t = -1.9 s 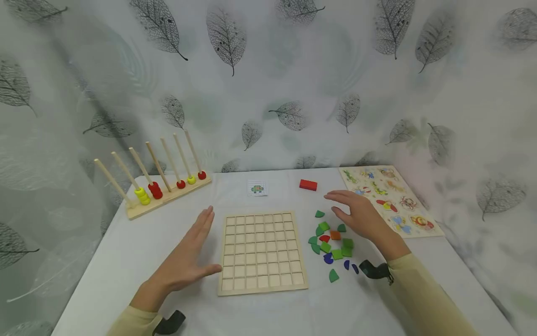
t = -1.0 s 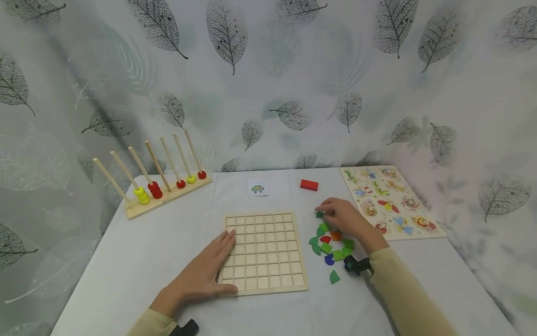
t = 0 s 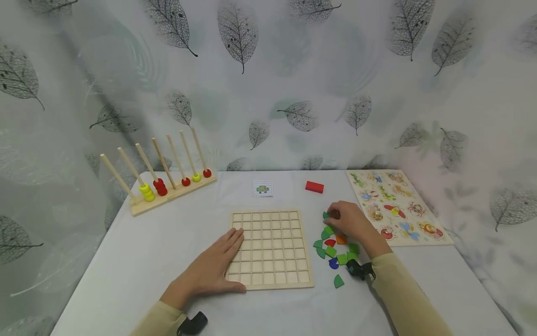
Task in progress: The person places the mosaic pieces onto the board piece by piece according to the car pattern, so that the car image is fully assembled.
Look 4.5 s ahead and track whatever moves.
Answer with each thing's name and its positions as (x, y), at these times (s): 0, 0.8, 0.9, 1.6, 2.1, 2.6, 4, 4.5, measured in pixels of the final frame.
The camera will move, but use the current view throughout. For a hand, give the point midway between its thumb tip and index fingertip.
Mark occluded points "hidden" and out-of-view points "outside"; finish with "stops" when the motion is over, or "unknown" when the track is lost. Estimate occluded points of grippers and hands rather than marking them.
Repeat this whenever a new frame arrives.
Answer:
dark green quarter-circle mosaic piece: (326, 216) (326, 217) (326, 217) (323, 212) (316, 211) (310, 212) (274, 218) (264, 221)
right hand: (327, 220) (329, 219) (329, 219) (326, 213) (319, 214) (314, 216) (277, 220) (266, 223)

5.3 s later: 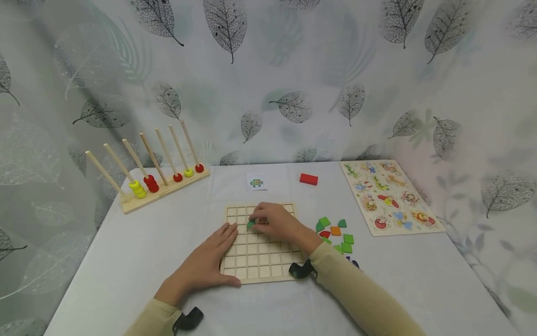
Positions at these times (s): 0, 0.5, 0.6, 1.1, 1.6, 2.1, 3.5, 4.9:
right hand: (252, 225) (251, 229) (252, 229) (253, 229) (253, 229) (255, 228) (292, 209) (330, 211)

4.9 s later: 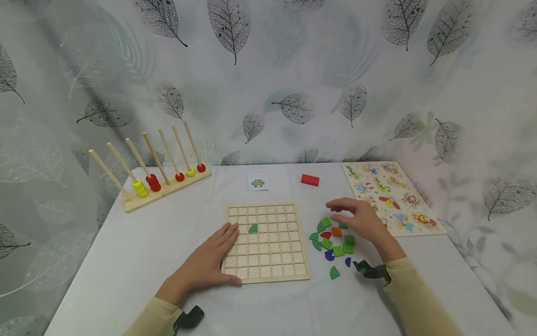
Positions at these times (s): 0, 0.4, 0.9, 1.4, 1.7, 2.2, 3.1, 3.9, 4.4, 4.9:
light green square mosaic piece: (326, 222) (326, 222) (326, 222) (324, 221) (324, 220) (325, 219) (322, 214) (312, 211) (304, 209) (298, 212)
right hand: (331, 212) (329, 217) (327, 222) (327, 221) (327, 222) (327, 221) (325, 216) (313, 213) (306, 211) (300, 214)

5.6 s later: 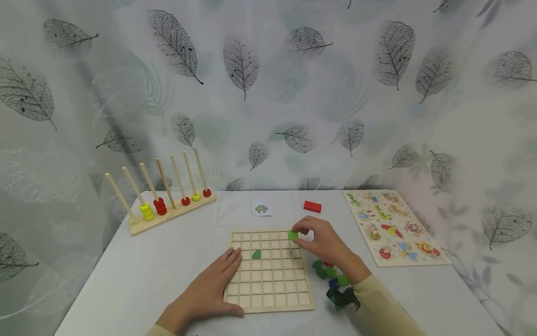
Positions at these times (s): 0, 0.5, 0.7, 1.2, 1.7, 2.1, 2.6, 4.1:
light green square mosaic piece: (293, 235) (287, 237) (283, 239) (277, 244) (272, 247) (267, 252) (267, 253) (267, 244)
right hand: (294, 238) (288, 240) (285, 242) (278, 247) (273, 249) (267, 253) (268, 254) (313, 235)

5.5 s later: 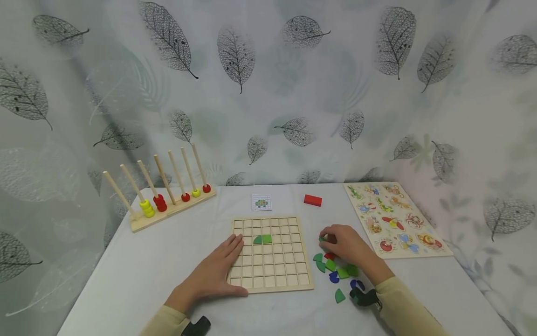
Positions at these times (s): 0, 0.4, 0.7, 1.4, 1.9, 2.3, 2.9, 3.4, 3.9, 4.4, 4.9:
dark green quarter-circle mosaic piece: (323, 239) (322, 241) (322, 240) (315, 233) (303, 228) (295, 227) (285, 228) (280, 233) (277, 236) stops
right hand: (323, 244) (323, 243) (324, 243) (316, 236) (304, 231) (296, 229) (287, 232) (282, 236) (278, 238) stops

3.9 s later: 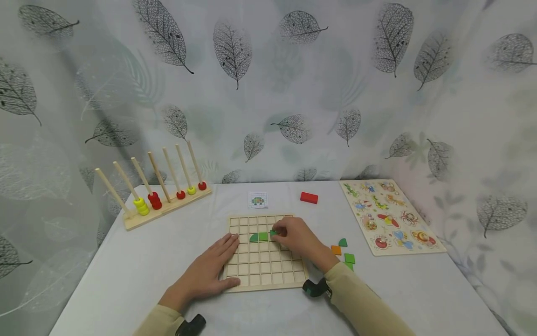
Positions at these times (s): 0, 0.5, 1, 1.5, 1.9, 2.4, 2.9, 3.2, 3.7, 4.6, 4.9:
dark green quarter-circle mosaic piece: (314, 255) (314, 255) (314, 255) (314, 255) (314, 255) (314, 255) (314, 255) (314, 255) (314, 254) (312, 245) (312, 244)
right hand: (274, 236) (273, 238) (274, 236) (279, 229) (290, 225) (302, 228) (309, 232) (314, 237) (314, 253) (312, 249) (311, 248)

